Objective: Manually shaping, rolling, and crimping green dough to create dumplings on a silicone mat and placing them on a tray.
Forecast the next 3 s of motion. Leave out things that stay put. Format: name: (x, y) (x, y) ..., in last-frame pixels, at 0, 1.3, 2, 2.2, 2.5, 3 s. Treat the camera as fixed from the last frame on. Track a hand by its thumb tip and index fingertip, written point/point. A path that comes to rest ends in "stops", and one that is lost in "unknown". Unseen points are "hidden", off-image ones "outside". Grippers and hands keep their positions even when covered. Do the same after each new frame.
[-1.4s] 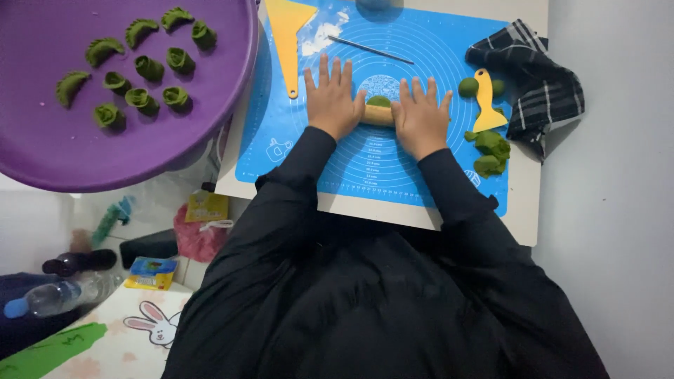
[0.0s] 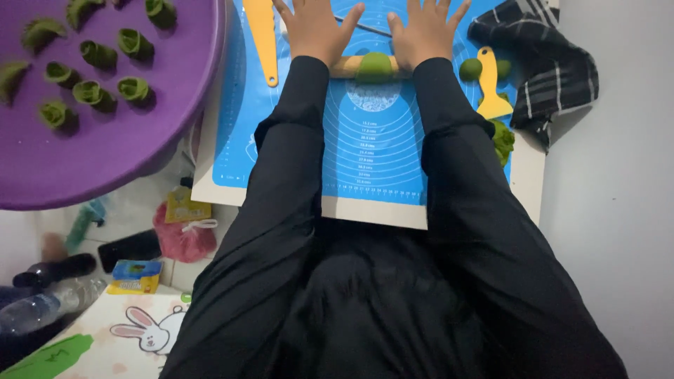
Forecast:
wooden rolling pin: (371, 67) (369, 83) (371, 99) (372, 103) (371, 109) (371, 115)
flat piece of green dough: (375, 67) (373, 90) (374, 97) (374, 101) (375, 109) (375, 115)
left hand: (360, 6)/outside (354, 33)/outside (342, 77)/(336, 36) (340, 84)/(335, 45) (343, 97)/(332, 62) (341, 108)/(329, 74)
right hand: (392, 11)/outside (391, 44)/(410, 11) (390, 88)/(405, 53) (395, 89)/(407, 57) (393, 104)/(407, 68) (393, 116)/(406, 77)

